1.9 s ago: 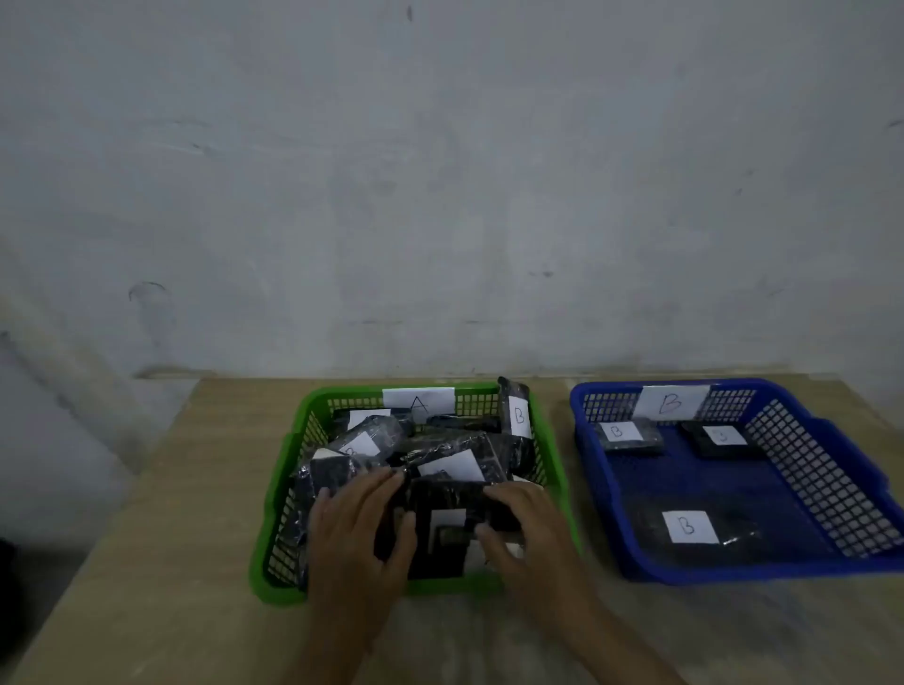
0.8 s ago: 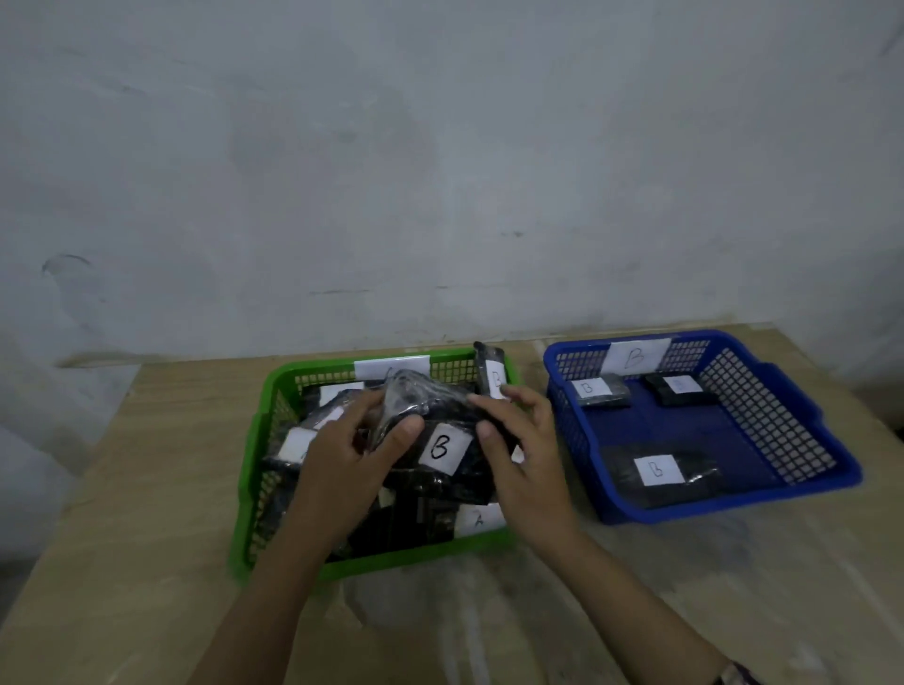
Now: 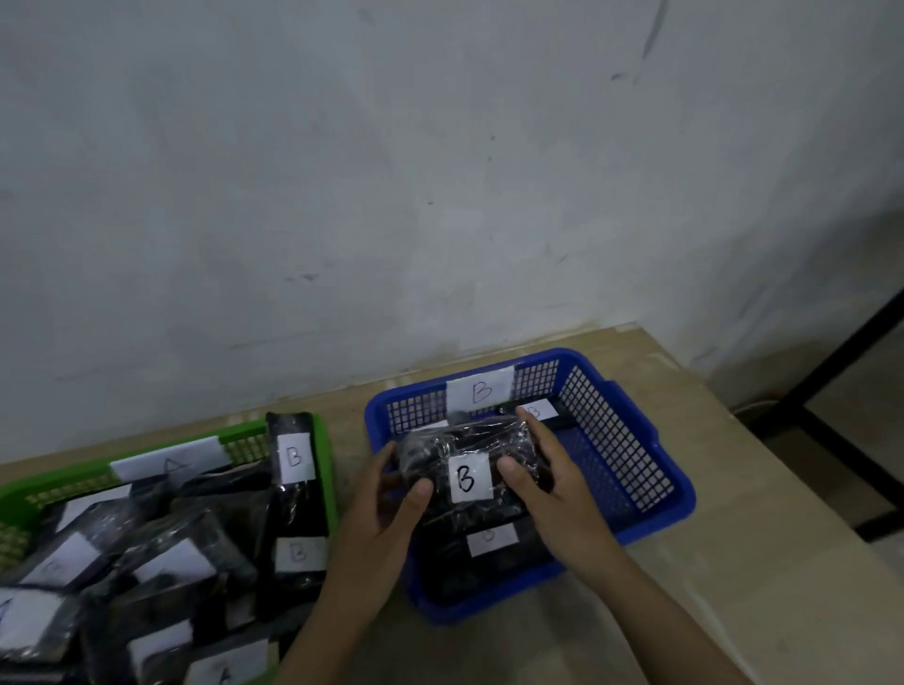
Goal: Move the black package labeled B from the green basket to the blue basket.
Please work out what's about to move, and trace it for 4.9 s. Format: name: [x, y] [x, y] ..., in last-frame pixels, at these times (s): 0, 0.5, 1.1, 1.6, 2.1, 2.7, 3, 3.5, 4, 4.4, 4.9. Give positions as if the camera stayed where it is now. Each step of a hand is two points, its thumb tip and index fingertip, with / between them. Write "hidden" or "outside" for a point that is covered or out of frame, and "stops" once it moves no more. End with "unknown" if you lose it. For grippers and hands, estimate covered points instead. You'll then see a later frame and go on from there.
black package labeled B in crinkled wrap: [470, 473] [524, 440] [494, 440] [476, 459] [463, 464] [443, 471] stops
small black rectangular package labeled B: [541, 412] [541, 412] [541, 412] [541, 412] [541, 412] [541, 412] [541, 412] [530, 415] [524, 428] [528, 423] [434, 422]
left hand: [428, 481]/[409, 433] [446, 453]/[424, 420] [417, 473]/[392, 437] stops
right hand: [496, 458]/[512, 405] [542, 431]/[552, 390] [509, 426]/[520, 393] [490, 447]/[496, 419] [463, 456]/[490, 416] [454, 463]/[463, 439] [483, 441]/[489, 431] [530, 420]/[536, 411] [517, 445]/[547, 404] [551, 404]/[555, 392] [463, 407]/[468, 402]

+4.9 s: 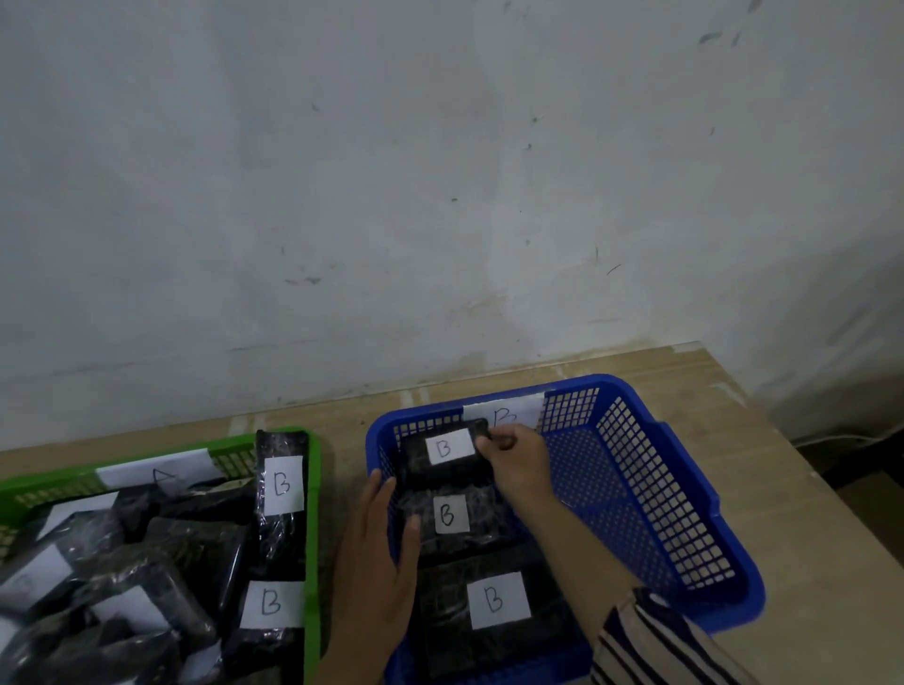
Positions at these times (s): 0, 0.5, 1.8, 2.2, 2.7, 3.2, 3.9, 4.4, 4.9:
black package with large B label: [137, 603] [137, 603] [113, 609] [144, 584] [174, 582] [423, 541] [575, 480] [607, 519] [615, 548]
left hand: [415, 513]/[392, 466] [418, 513]/[393, 466] [59, 654]/[53, 602] [54, 633]/[70, 605] [118, 565]/[96, 497] [382, 533]/[369, 488] [536, 453]/[539, 423] [561, 477]/[572, 449] [597, 503]/[573, 477]
right hand: [482, 437]/[488, 431] [450, 483]/[456, 444] [179, 608]/[208, 551] [207, 561]/[213, 552] [262, 559]/[239, 561] [480, 523]/[487, 509] [670, 440]/[668, 420] [672, 452]/[663, 420] [672, 451]/[663, 418]

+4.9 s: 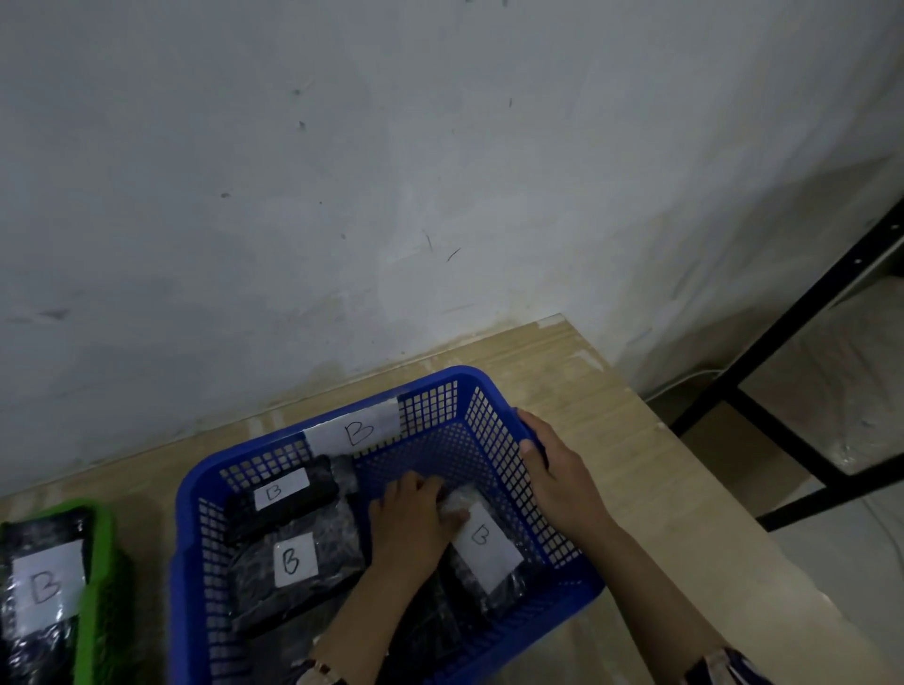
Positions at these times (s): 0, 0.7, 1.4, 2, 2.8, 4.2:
long narrow black package labeled B: [45, 596] [45, 596] [45, 596] [32, 609] outside [467, 527]
left hand: [463, 502]/[441, 477] [449, 529]/[425, 473] outside outside outside [287, 618]/[263, 557]
right hand: [521, 436]/[513, 403] [529, 461]/[526, 425] outside/[164, 605] [51, 642]/[62, 597] outside [470, 530]/[477, 494]

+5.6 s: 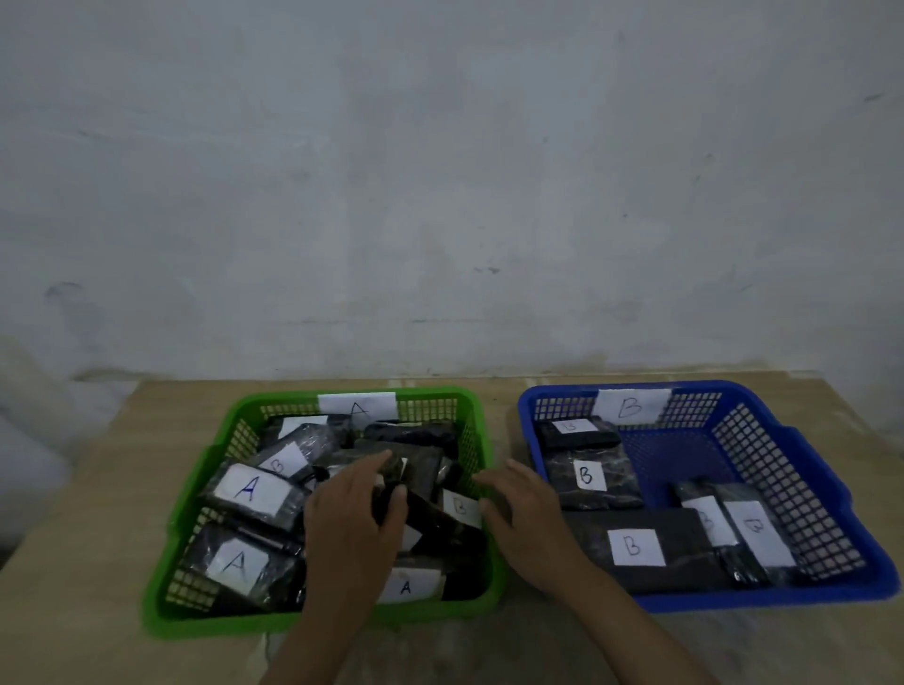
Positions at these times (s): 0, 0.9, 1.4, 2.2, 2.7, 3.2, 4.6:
flat wide black package labeled B: [420, 523] [431, 479] [595, 468] [695, 441] [695, 452] stops
left hand: [400, 488]/[387, 456] [374, 467]/[371, 432] [558, 456]/[544, 413] [675, 430]/[650, 395] [664, 445]/[658, 438] [661, 444]/[655, 427] [425, 522]/[421, 502]
right hand: [479, 492]/[470, 465] [477, 481]/[478, 447] [660, 477]/[663, 449] [783, 443]/[784, 413] [783, 442]/[789, 414] [788, 437]/[783, 422] [456, 545]/[455, 493]

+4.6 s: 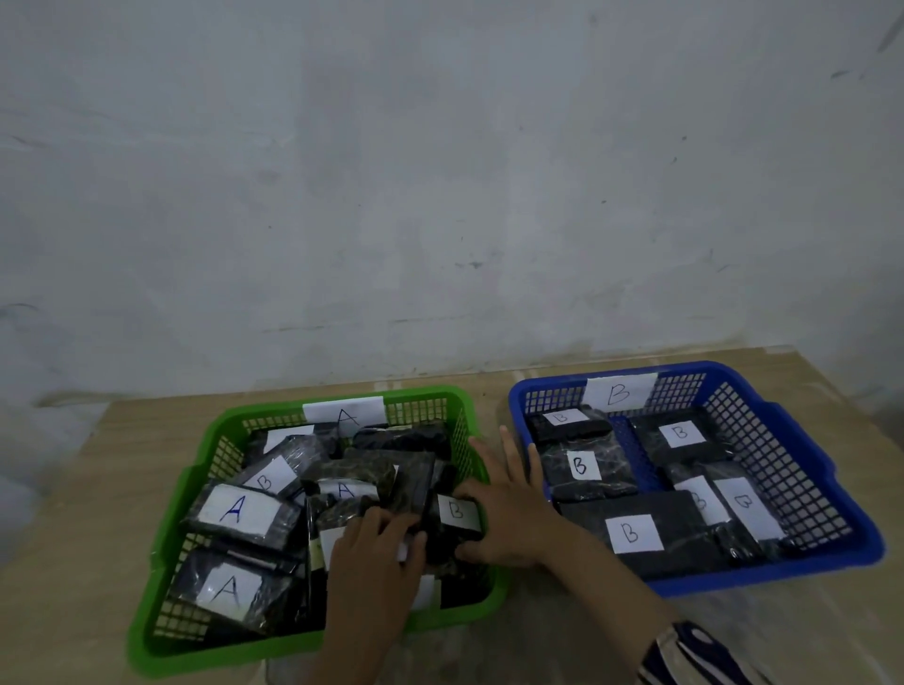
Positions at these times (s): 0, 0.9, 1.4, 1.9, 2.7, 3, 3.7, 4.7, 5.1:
small square black package labeled B: [456, 517] [457, 498] [577, 475] [670, 484] [775, 524] [775, 524] [786, 524] stops
slim black package labeled A: [424, 592] [424, 592] [424, 592] [424, 592] [424, 592] [424, 592] [424, 592] [402, 598] [412, 553]
left hand: [423, 528]/[418, 508] [442, 491]/[430, 477] [566, 481]/[555, 442] [661, 487]/[653, 461] [779, 512]/[755, 481] [781, 517]/[755, 485] [552, 512]/[551, 489] [374, 559]/[368, 544] [368, 544]/[356, 516]
right hand: [456, 548]/[451, 496] [455, 525]/[482, 444] [620, 475]/[618, 441] [809, 479]/[808, 459] [837, 473]/[824, 444] [830, 473]/[822, 443] [621, 484]/[621, 445] [429, 574]/[436, 545] [448, 538]/[441, 521]

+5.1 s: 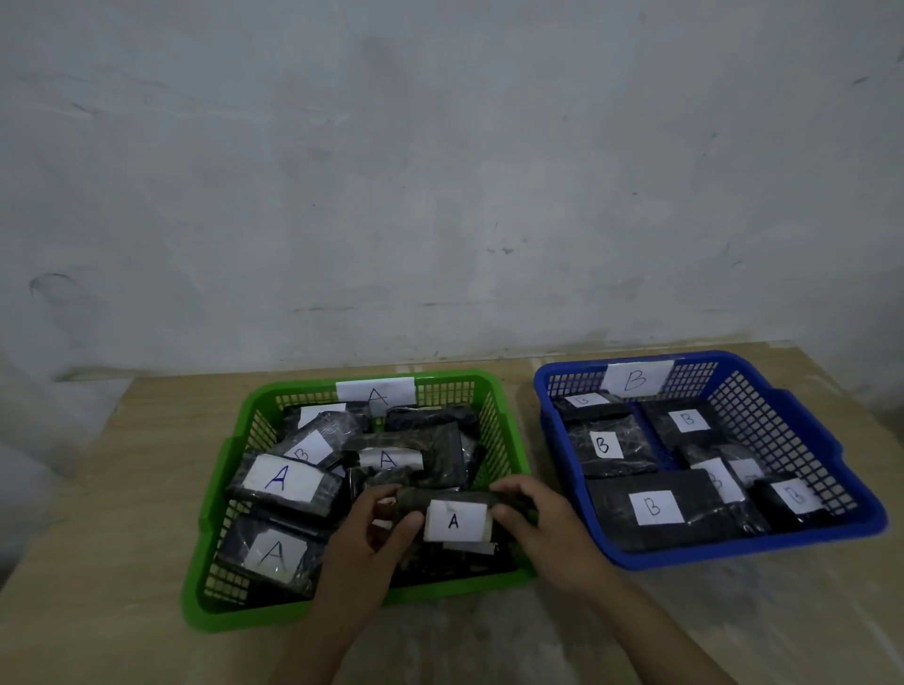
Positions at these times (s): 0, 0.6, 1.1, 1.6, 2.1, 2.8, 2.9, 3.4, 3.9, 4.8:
slim black package labeled A: [456, 518] [408, 489] [455, 553] [455, 553] [455, 553] [455, 553] [455, 553] [455, 553] [455, 553] hidden
flat glossy black package labeled B: [435, 452] [435, 452] [435, 452] [440, 451] [433, 443] [498, 418] [504, 423] [570, 456] [653, 428] [692, 415]
dark wrapped package labeled A: [390, 455] [390, 455] [390, 455] [391, 435] [392, 443] [402, 450] [400, 451] [391, 456] [391, 456] hidden
left hand: [415, 509]/[403, 483] [363, 490]/[364, 470] [405, 519]/[399, 510] [443, 517]/[423, 460] [384, 436]/[352, 402] [379, 437]/[373, 406] [430, 417]/[419, 393] [537, 449]/[529, 405] [621, 422]/[603, 390] [684, 414]/[656, 394]
right hand: [489, 506]/[483, 489] [500, 472]/[480, 458] [485, 473]/[475, 455] [461, 472]/[442, 430] [425, 461]/[450, 401] [539, 425]/[545, 395] [546, 431]/[549, 400] [616, 454]/[617, 433] [747, 435]/[750, 421] [773, 402]/[780, 378]

